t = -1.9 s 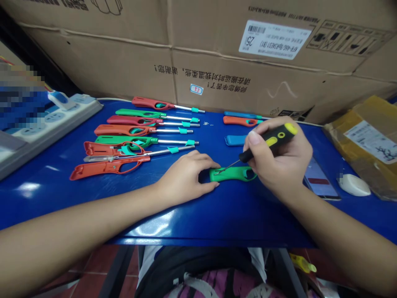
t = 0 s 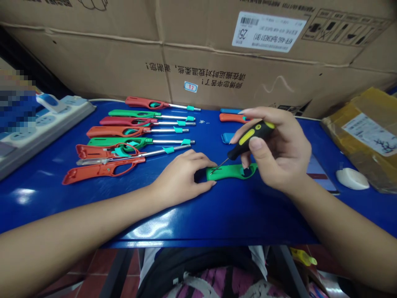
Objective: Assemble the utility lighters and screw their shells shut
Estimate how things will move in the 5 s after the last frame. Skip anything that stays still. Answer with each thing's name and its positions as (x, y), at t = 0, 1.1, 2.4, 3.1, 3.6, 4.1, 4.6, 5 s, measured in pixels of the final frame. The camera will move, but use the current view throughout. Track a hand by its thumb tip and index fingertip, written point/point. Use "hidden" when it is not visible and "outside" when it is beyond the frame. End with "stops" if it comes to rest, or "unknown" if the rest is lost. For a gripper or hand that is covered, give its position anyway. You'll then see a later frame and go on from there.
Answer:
black and yellow screwdriver: (246, 142) (248, 143) (248, 149) (246, 147) (249, 150) (245, 143) (248, 145) (247, 148)
right hand: (250, 141)/(245, 112) (259, 140)/(246, 112) (249, 147)/(242, 123) (248, 150)/(242, 119) (235, 158)/(237, 130) (246, 147)/(241, 107) (236, 155)/(240, 122) (236, 157)/(236, 131)

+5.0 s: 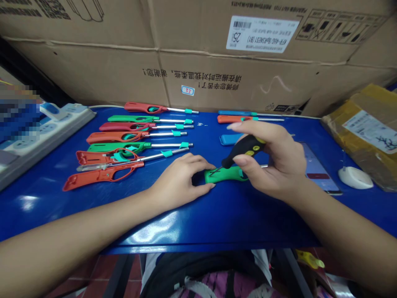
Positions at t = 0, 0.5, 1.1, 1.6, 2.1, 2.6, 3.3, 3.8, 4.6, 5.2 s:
right hand: (231, 160)/(228, 134) (239, 151)/(233, 115) (230, 160)/(229, 137) (244, 151)/(237, 110) (245, 153)/(234, 120) (232, 156)/(228, 134) (234, 158)/(226, 127) (240, 153)/(232, 128) (238, 151)/(230, 125) (235, 153)/(230, 127)

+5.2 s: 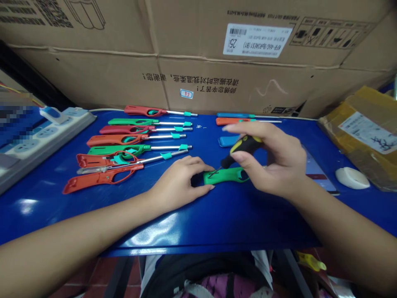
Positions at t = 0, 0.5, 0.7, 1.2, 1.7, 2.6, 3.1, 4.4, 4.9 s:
black and yellow screwdriver: (238, 152) (238, 156) (236, 154) (236, 160) (237, 159) (235, 151) (234, 150) (232, 158) (235, 158)
right hand: (232, 155)/(226, 130) (234, 160)/(225, 131) (239, 156)/(225, 126) (234, 169)/(223, 143) (232, 166)/(223, 129) (236, 152)/(224, 116) (247, 148)/(227, 113) (231, 164)/(219, 132) (226, 168)/(221, 136)

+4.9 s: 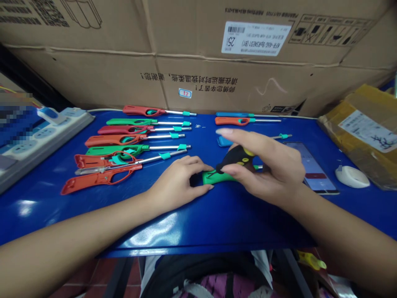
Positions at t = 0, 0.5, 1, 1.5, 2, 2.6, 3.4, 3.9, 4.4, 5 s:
green utility lighter: (228, 177) (230, 175) (230, 175) (231, 175) (231, 175) (223, 178) (230, 175) (230, 176) (230, 175) (217, 178)
right hand: (224, 168)/(217, 135) (238, 156)/(221, 125) (238, 159)/(221, 122) (239, 163)/(221, 123) (241, 163)/(220, 126) (220, 174)/(215, 140) (223, 160)/(218, 136) (232, 169)/(215, 137) (237, 158)/(214, 129) (220, 174)/(216, 148)

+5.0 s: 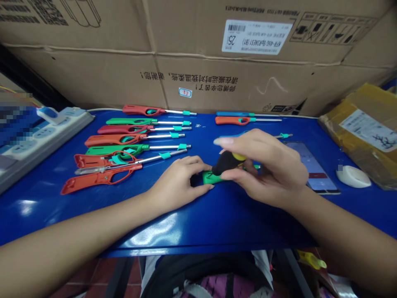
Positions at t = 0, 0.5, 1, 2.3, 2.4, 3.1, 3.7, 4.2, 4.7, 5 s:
black and yellow screwdriver: (226, 161) (227, 155) (234, 162) (259, 140) (259, 140) (247, 166) (252, 153) (247, 165) (245, 167) (244, 169)
green utility lighter: (218, 178) (228, 176) (214, 178) (237, 124) (238, 125) (241, 128) stops
blue lighter shell cover: (225, 141) (225, 141) (225, 141) (225, 141) (225, 141) (213, 164) (214, 162) (219, 159) stops
blue lighter base shell: hidden hidden hidden hidden hidden (215, 169) (213, 184) (215, 184) (218, 187) (218, 186)
teal lighter trigger: hidden hidden hidden hidden hidden hidden (223, 181) (223, 181) (227, 181) (228, 169)
left hand: (212, 184)/(214, 172) (212, 185)/(213, 173) (214, 184)/(215, 173) (232, 128)/(220, 129) (234, 128)/(223, 128) (232, 141)/(223, 151) (200, 161)/(205, 152) (207, 192)/(206, 181) (211, 192)/(207, 185) (212, 189)/(208, 184)
right hand: (221, 174)/(217, 148) (223, 164)/(221, 145) (221, 173)/(218, 152) (255, 144)/(247, 136) (254, 145)/(246, 137) (234, 169)/(233, 170) (232, 154)/(232, 152) (236, 174)/(236, 168) (237, 176)/(235, 181) (237, 167)/(235, 169)

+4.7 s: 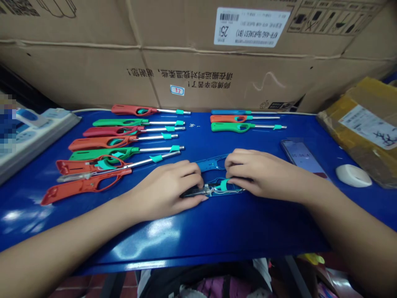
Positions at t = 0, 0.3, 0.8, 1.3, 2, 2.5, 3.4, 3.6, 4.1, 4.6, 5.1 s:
lighter fuel tank with wired metal nozzle: (208, 190) (209, 188) (211, 182) (210, 185) (211, 181) (210, 180) (209, 182) (209, 183) (209, 193) (206, 180) (209, 180)
teal lighter trigger: (222, 185) (223, 173) stops
left hand: (205, 198)/(201, 190) (205, 194)/(201, 189) (204, 188)/(201, 181) (205, 206)/(200, 189) (202, 204)/(203, 185) (201, 204)/(203, 186) (206, 196)/(203, 188) (207, 198)/(201, 190) (207, 201)/(211, 193) (201, 182)/(205, 179) (202, 182)/(208, 178)
right hand: (232, 179)/(231, 184) (232, 170)/(231, 172) (226, 183)/(230, 190) (244, 192)/(246, 186) (245, 178)/(251, 180) (247, 176)/(252, 176) (243, 184)/(245, 185) (237, 192)/(247, 189) (218, 193)/(223, 188) (221, 182)/(220, 182) (217, 186)/(225, 184)

